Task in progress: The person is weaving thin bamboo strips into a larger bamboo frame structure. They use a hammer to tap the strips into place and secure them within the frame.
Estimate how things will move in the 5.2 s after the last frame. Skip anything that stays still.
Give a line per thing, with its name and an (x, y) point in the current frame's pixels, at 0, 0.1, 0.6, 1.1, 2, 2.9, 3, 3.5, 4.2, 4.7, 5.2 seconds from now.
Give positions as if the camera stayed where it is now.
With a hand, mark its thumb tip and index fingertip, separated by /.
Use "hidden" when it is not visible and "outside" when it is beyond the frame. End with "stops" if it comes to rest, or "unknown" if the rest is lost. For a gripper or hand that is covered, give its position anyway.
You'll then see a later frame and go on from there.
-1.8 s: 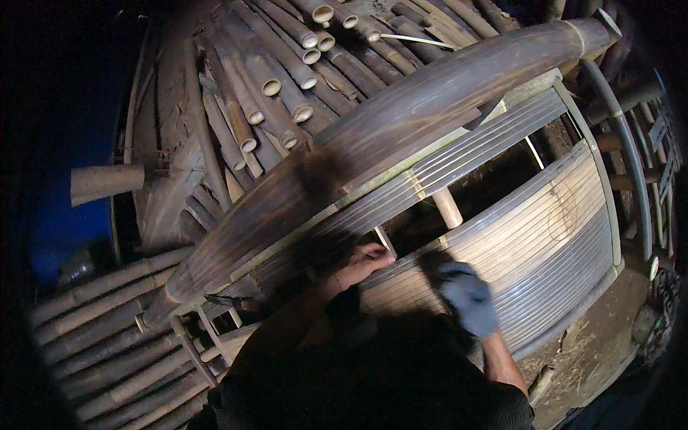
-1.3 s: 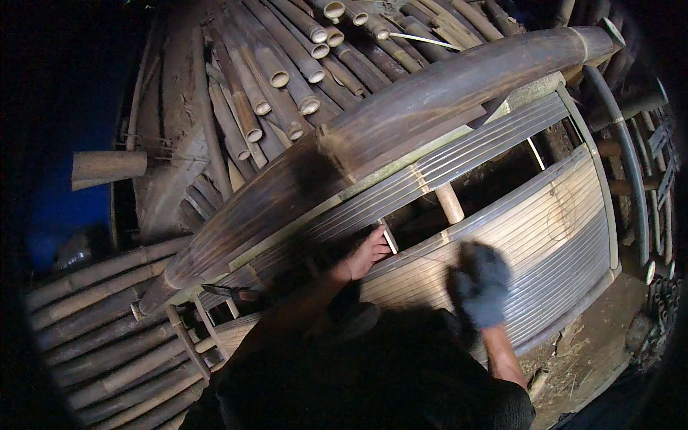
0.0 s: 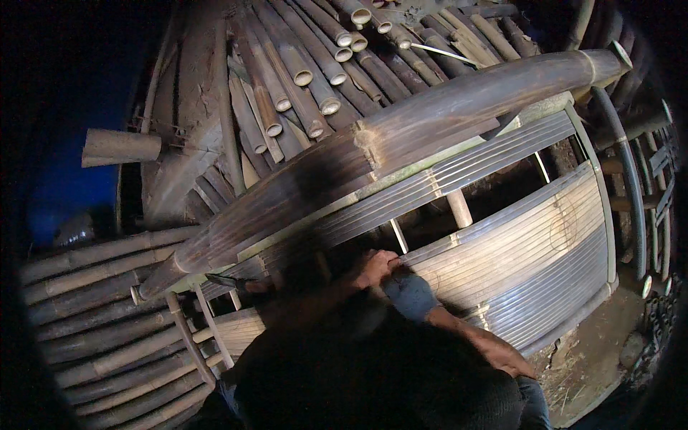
thin binding strand: hidden hidden (386, 272) (428, 284) (378, 268) (401, 262) (368, 248) (329, 262) (340, 307) (328, 290) (346, 300)
left hand: (400, 263)/(397, 262) (401, 261)/(396, 258) (318, 286)/(321, 273) (347, 302)/(347, 298) (328, 286)/(330, 272) (315, 274)/(321, 267) (319, 273)/(329, 266) (328, 275)/(330, 275) (363, 357)/(361, 352) (317, 289)/(317, 275) (336, 286)/(334, 286)
right hand: (394, 288)/(397, 288) (406, 291)/(407, 294) (454, 276)/(451, 276) (499, 294)/(511, 279) (450, 257)/(465, 246) (509, 269)/(517, 265) (435, 241)/(435, 239) (341, 267)/(341, 258) (503, 385)/(509, 370) (352, 286)/(349, 288) (362, 311)/(371, 309)

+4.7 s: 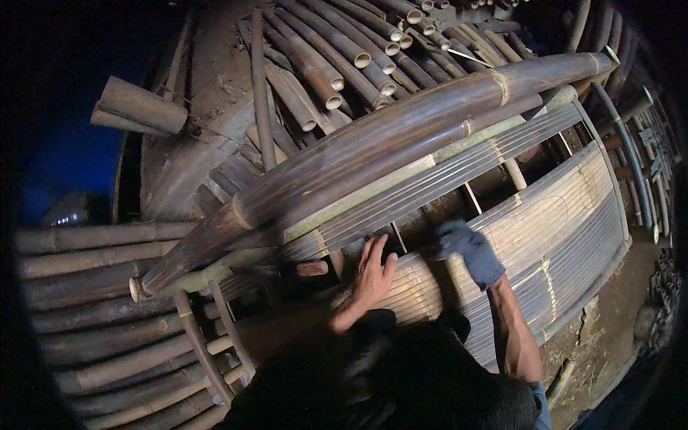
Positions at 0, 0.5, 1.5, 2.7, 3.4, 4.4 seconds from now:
knife with wooden handle: (284, 270) (284, 270) (284, 270) (284, 270) (286, 264) (259, 268)
thin binding strand: (419, 252) (419, 274) hidden hidden hidden hidden
thin binding strand: hidden hidden hidden (288, 332) hidden (326, 279)
left hand: (398, 258)/(391, 246) (402, 263)/(395, 266) (281, 310)/(283, 302) (308, 347)/(312, 350) (293, 272)/(290, 251) (268, 303)/(273, 297)
right hand: (448, 240)/(441, 246) (440, 281)/(445, 280) (516, 257)/(510, 255) (283, 318)/(280, 319) (443, 290)/(450, 280) (402, 245)/(403, 243)

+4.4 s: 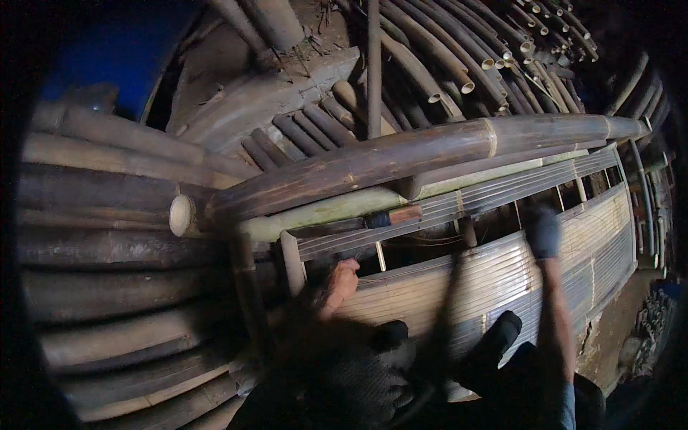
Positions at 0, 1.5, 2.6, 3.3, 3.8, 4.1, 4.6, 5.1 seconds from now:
long dark bamboo slat: hidden hidden hidden (456, 219) (508, 219) (499, 230) (492, 236) (494, 235)
thin binding strand: (451, 241) (454, 284) (402, 279) hidden hidden hidden (483, 249) (437, 227)
left hand: (354, 266)/(360, 259) (378, 276)/(373, 273) (393, 294)/(376, 271) (359, 262)/(345, 244) (350, 264)/(347, 252) (362, 270)/(358, 267) (360, 273)/(355, 268) (355, 254)/(357, 251)
right hand: (531, 216)/(529, 215) (530, 305)/(531, 297) (417, 274)/(419, 275) (434, 263)/(431, 265) (453, 231)/(443, 238) (454, 247)/(453, 251) (580, 230)/(570, 236) (508, 208)/(511, 200)

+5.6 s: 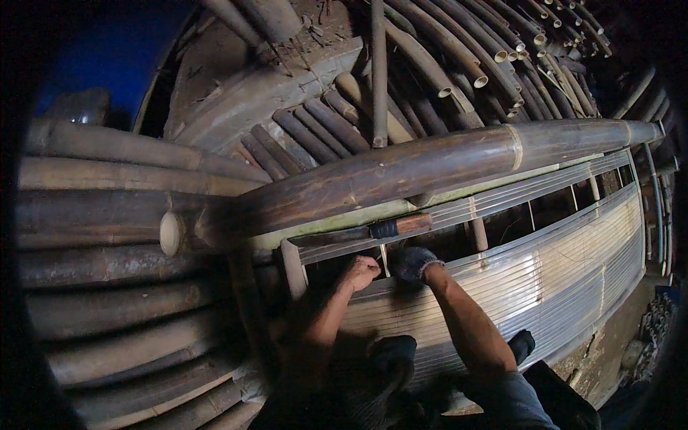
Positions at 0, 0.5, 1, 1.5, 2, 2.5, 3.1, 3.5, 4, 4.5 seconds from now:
thin binding strand: hidden hidden hidden hidden hidden hidden hidden hidden (565, 234) (505, 229)
thin binding strand: (387, 264) (411, 311) (428, 295) (387, 292) (380, 266) (386, 296) hidden hidden hidden hidden
left hand: (378, 270)/(377, 265) (382, 274)/(376, 264) (383, 282)/(378, 277) (386, 281)/(383, 268) (384, 285)/(380, 276) (387, 284)/(386, 279) (424, 362)/(429, 357) (482, 281)/(484, 269) (518, 228)/(523, 218) (505, 234)/(498, 228)
right hand: (396, 270)/(397, 263) (460, 348)/(452, 338) (474, 305)/(474, 285) (398, 292)/(400, 285) (415, 248)/(409, 239) (391, 314)/(389, 305) (568, 307)/(571, 306) (549, 253)/(549, 248) (584, 248)/(577, 242) (513, 225)/(509, 222)

